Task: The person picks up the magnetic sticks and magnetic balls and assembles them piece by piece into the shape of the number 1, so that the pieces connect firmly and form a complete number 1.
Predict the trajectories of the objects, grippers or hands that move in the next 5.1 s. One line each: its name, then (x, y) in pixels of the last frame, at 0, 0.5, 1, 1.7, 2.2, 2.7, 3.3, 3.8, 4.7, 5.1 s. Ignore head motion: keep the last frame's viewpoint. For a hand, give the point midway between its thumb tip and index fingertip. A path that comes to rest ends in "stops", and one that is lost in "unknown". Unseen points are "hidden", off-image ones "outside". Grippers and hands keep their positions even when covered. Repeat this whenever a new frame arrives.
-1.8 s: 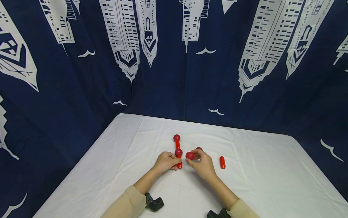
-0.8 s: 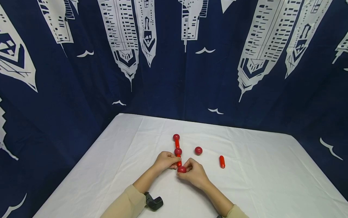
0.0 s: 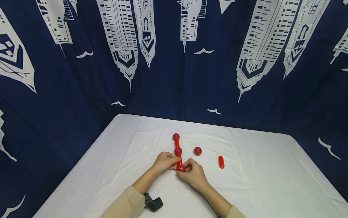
right hand: (184, 170) (185, 167) (185, 165) (185, 166) (190, 163) (200, 160) (221, 155) unknown

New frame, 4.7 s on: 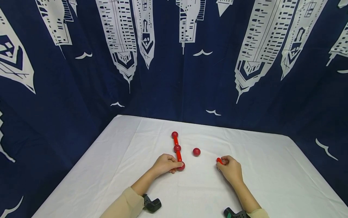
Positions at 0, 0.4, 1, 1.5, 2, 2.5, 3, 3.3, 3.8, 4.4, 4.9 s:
red magnetic stick: (220, 162) (217, 163) (210, 161) (202, 164) (192, 171) (185, 176) (184, 177) (183, 176) (183, 173) stops
left hand: (185, 165) (185, 165) (184, 165) (184, 166) (184, 166) (185, 166) (185, 165) (185, 165) (184, 163) (187, 173) (187, 174)
right hand: (224, 162) (220, 159) (214, 159) (205, 161) (194, 168) (188, 173) (187, 173) (186, 175) stops

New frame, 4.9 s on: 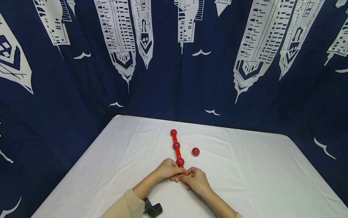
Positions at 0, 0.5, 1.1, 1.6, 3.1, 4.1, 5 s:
red magnetic ball: (195, 151) (195, 151) (195, 151) (195, 151) (196, 153) (192, 163) (189, 175)
right hand: (186, 176) (186, 174) (193, 164) (198, 151) (199, 153) (194, 164) (192, 176)

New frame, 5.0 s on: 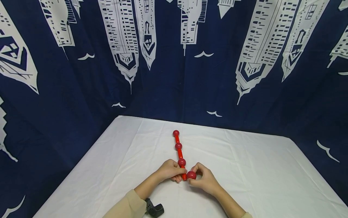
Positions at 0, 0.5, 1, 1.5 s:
red magnetic ball: (191, 176) (189, 181) stops
right hand: (193, 177) (192, 184) (191, 187) (190, 186)

